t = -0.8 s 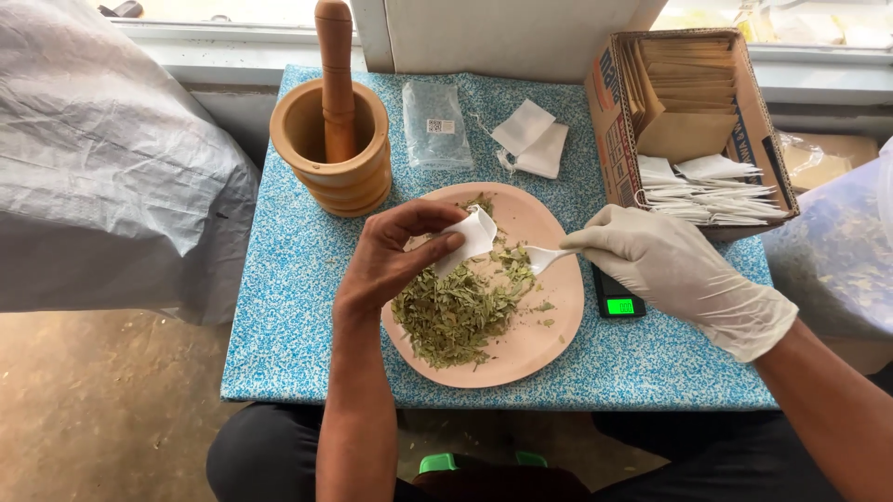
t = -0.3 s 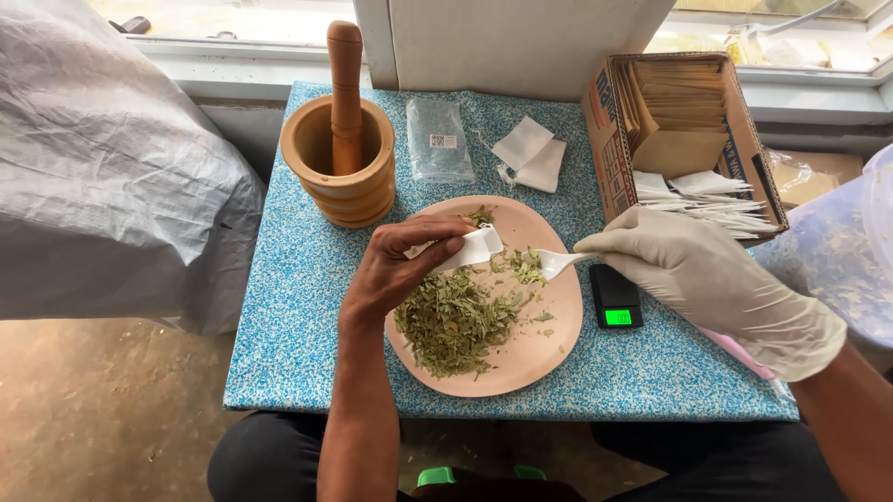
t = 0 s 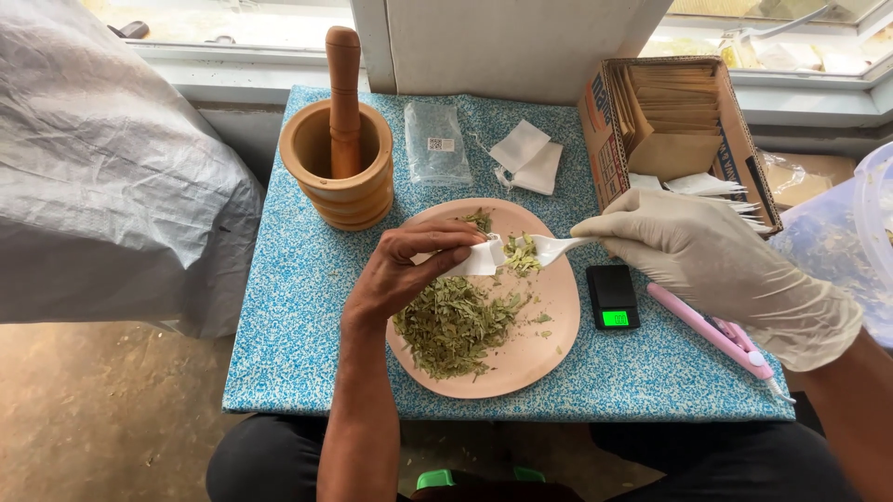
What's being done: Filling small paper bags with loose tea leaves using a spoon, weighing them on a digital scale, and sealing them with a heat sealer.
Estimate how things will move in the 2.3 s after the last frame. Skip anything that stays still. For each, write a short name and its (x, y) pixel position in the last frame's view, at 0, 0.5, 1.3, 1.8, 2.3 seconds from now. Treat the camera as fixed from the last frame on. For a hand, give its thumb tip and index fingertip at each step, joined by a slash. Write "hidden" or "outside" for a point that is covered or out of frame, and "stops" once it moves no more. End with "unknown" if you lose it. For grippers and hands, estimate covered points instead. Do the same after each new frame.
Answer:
small white paper tea bag: (476, 258) (475, 264) (481, 260) (492, 267) (453, 228)
white plastic spoon: (550, 248) (526, 254) (517, 245) (512, 244) (548, 287)
left hand: (470, 256)/(482, 241) (473, 260)/(486, 244) (494, 278)/(498, 224) (498, 282)/(508, 229) (454, 244)/(447, 201)
right hand: (608, 245)/(572, 233) (571, 245)/(540, 241) (575, 230)/(572, 258) (569, 222)/(569, 251) (585, 278)/(574, 269)

